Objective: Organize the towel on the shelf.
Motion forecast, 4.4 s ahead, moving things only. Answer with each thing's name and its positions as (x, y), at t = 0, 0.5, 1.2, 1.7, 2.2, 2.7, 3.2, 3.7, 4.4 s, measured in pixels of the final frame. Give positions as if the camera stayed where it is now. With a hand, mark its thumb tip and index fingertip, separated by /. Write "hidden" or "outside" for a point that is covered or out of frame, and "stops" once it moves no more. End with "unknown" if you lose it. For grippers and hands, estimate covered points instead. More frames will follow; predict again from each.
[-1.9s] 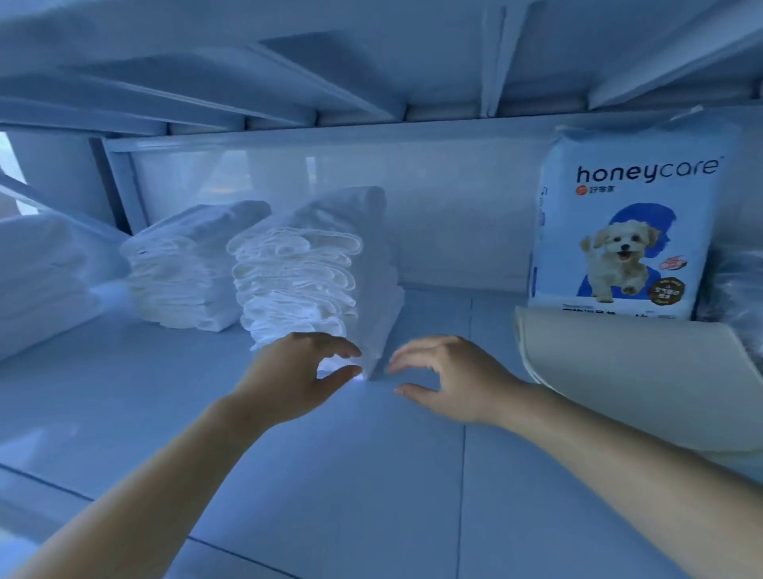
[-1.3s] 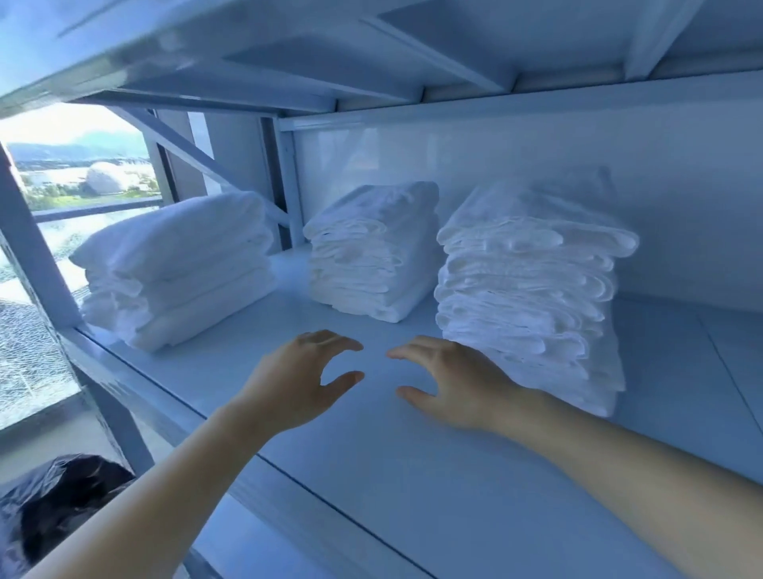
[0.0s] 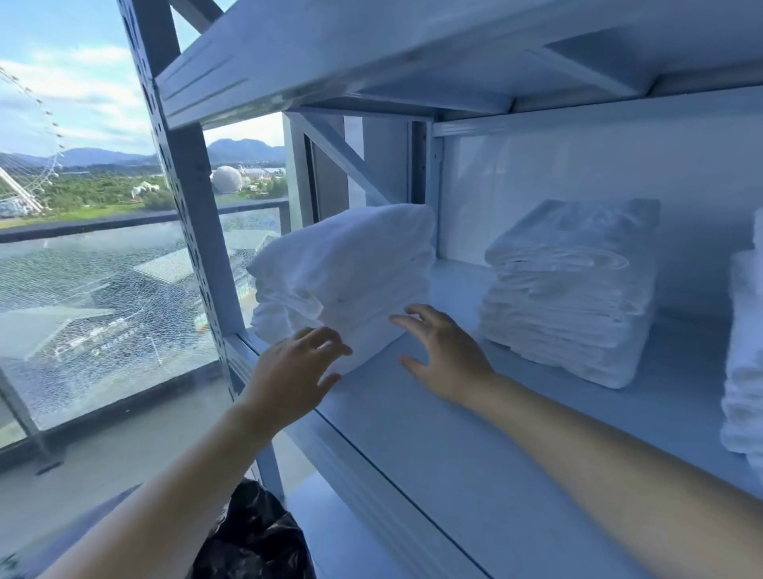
stack of folded white towels: (346, 281) (344, 278) (342, 284) (342, 288) (357, 275) (356, 275) (366, 269) (407, 256) (410, 254)
left hand: (341, 372)/(350, 350) (336, 384)/(354, 353) (325, 388)/(341, 349) (346, 371)/(350, 291) (364, 345)/(366, 301) (325, 353)/(332, 274) (346, 342)/(341, 267) (398, 310)/(399, 250) (388, 295)/(399, 257)
right hand: (398, 353)/(390, 312) (385, 344)/(376, 298) (380, 340)/(377, 286) (376, 345)/(375, 264) (399, 336)/(400, 269) (353, 329)/(359, 256) (351, 335)/(358, 264) (408, 313)/(421, 252) (410, 307)/(407, 256)

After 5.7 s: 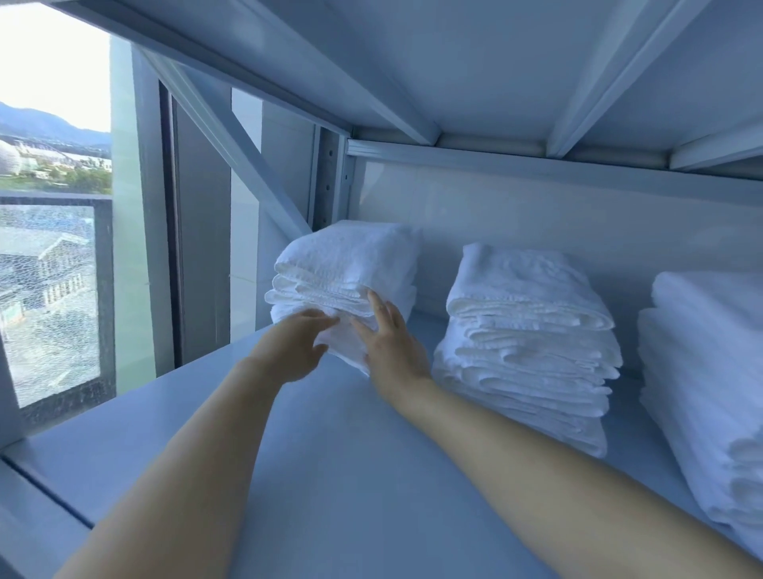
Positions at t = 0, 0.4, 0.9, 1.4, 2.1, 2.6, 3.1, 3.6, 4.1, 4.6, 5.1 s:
stack of folded white towels: (527, 340) (527, 340) (527, 340) (527, 340) (521, 333) (521, 334) (514, 330) (462, 306) (457, 307) stops
left hand: (324, 339)/(337, 308) (324, 371)/(339, 321) (331, 360)/(333, 315) (363, 342)/(369, 305) (467, 403)/(463, 340) (464, 401)/(511, 368) (464, 367)/(506, 357) (386, 365)/(423, 336) (350, 345)/(369, 284) (360, 335)/(375, 282) (386, 366)/(390, 306)
right hand: (376, 357)/(347, 309) (381, 358)/(355, 319) (384, 362)/(359, 319) (424, 342)/(402, 295) (539, 426)/(546, 351) (542, 436)/(543, 351) (530, 424)/(528, 351) (467, 378)/(463, 318) (449, 371)/(434, 314) (444, 356)/(427, 306) (454, 381)/(445, 327)

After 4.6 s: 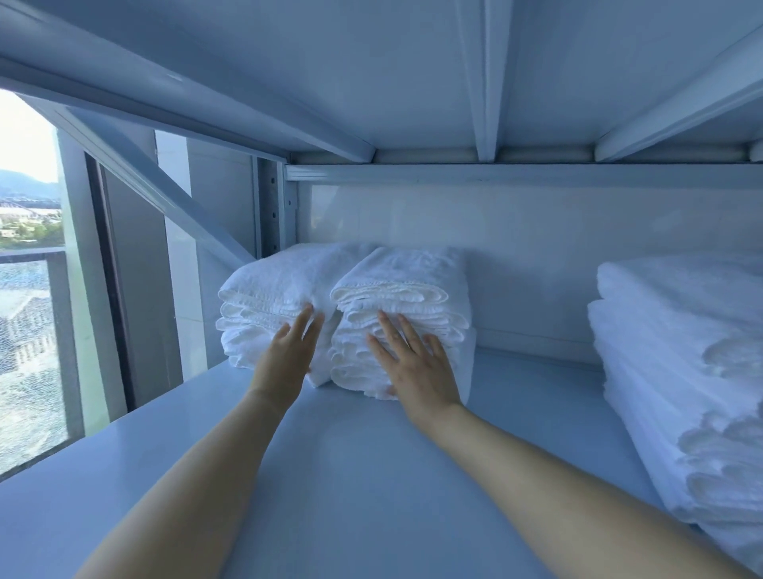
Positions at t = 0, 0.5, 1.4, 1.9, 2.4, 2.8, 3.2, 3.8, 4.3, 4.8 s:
tall stack of folded white towels: (685, 388) (685, 388) (685, 388) (678, 388) (649, 376) (578, 359) (530, 343) (507, 335) (515, 334) (508, 333)
left hand: (309, 365)/(318, 307) (333, 396)/(331, 330) outside outside (729, 550)/outside (616, 493)/(651, 453) (536, 455)/(568, 416) (499, 422)/(529, 388) (539, 451)/(555, 435) (518, 418)/(526, 404)
right hand: (397, 376)/(371, 326) (406, 403)/(390, 346) outside outside outside (753, 502)/(724, 418) (657, 458)/(628, 385) (607, 439)/(587, 371) (626, 445)/(612, 412) (629, 446)/(606, 406)

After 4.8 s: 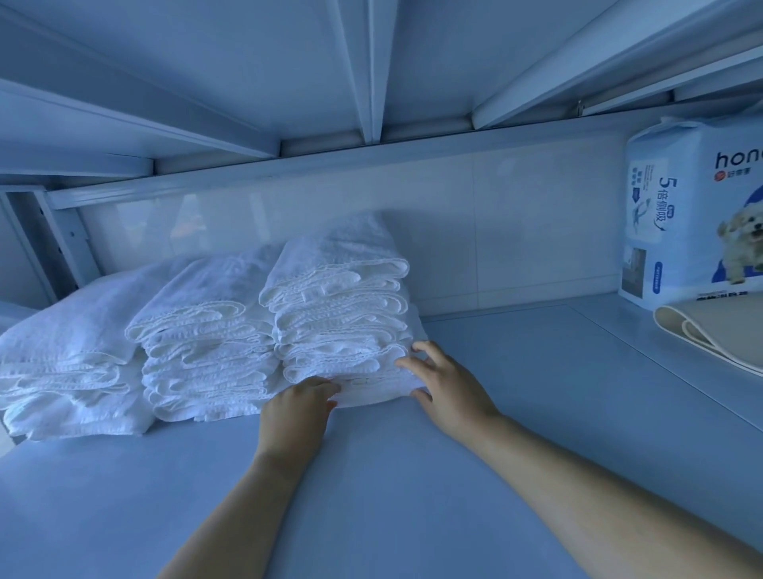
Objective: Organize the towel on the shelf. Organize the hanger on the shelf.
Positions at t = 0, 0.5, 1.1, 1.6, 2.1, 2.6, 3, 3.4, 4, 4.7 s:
left hand: (333, 395)/(341, 379) (328, 395)/(333, 380) (531, 387)/(512, 362) outside unknown
right hand: (417, 387)/(398, 361) (415, 393)/(394, 364) (598, 411)/(577, 371) outside unknown

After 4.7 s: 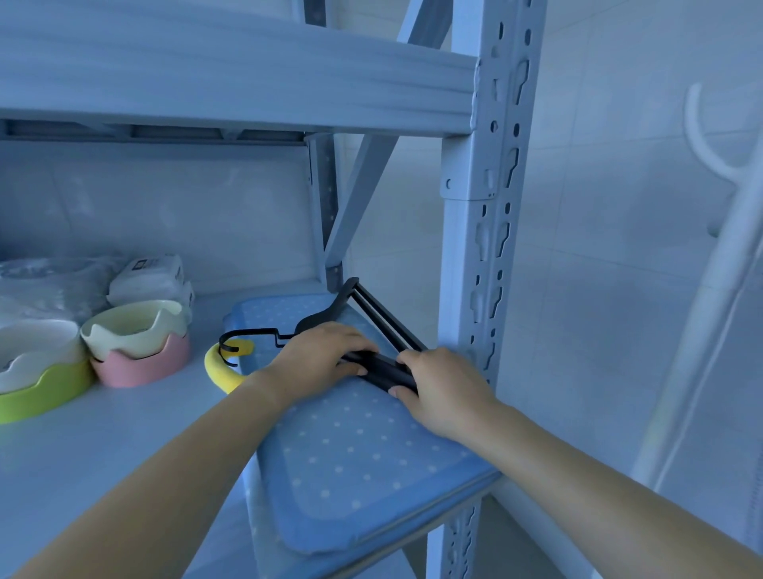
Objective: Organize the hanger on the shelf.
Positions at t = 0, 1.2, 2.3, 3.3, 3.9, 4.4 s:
bunch of black hangers: (358, 338) (369, 352) (360, 350) (337, 328) (318, 314) (316, 309)
folded blue polka-dot mat: (352, 430) (352, 430) (352, 430) (330, 391) (310, 354) (309, 359)
left hand: (368, 364)/(379, 348) (384, 386)/(397, 356) (431, 484)/(422, 455) (377, 444)/(375, 418) (348, 404)/(349, 384) (329, 358)/(328, 354)
right hand: (387, 379)/(401, 369) (455, 433)/(443, 378) (470, 434)/(455, 392) (428, 396)/(410, 372) (399, 360)/(377, 339) (364, 338)/(367, 324)

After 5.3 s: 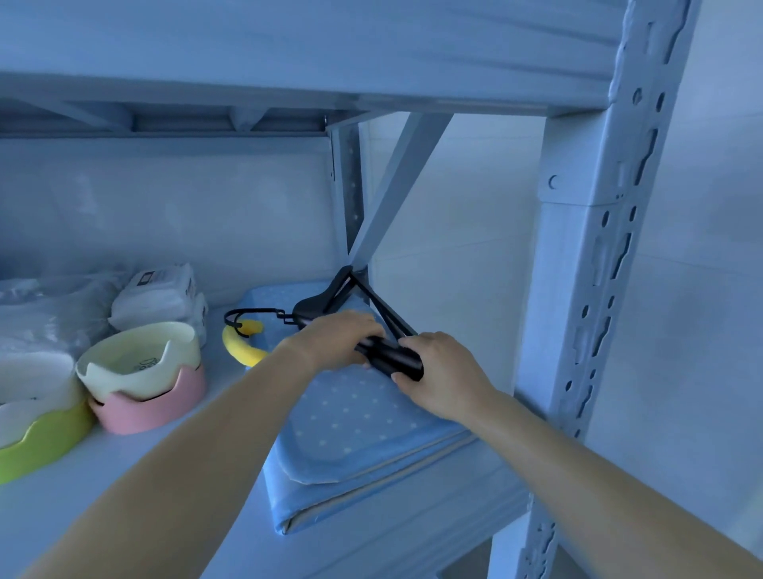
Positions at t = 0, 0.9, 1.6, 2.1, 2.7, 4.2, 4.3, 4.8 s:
bunch of black hangers: (348, 320) (321, 315) (327, 329) (334, 333) (331, 324) (322, 329) stops
folded blue polka-dot mat: (352, 400) (352, 400) (352, 400) (347, 397) (344, 375) (316, 377) (312, 377) (309, 377)
left hand: (369, 362)/(380, 345) (342, 349)/(350, 342) (338, 390)/(338, 362) (375, 452)/(350, 404) (372, 430)/(341, 385) (340, 445)/(323, 403) (335, 447)/(318, 404) (326, 446)/(310, 405)
right hand: (392, 369)/(401, 354) (371, 358)/(374, 344) (377, 371)/(374, 342) (390, 389)/(384, 361) (389, 373)/(378, 338) (360, 377)/(367, 347) (356, 377)/(364, 339) (360, 374)/(358, 344)

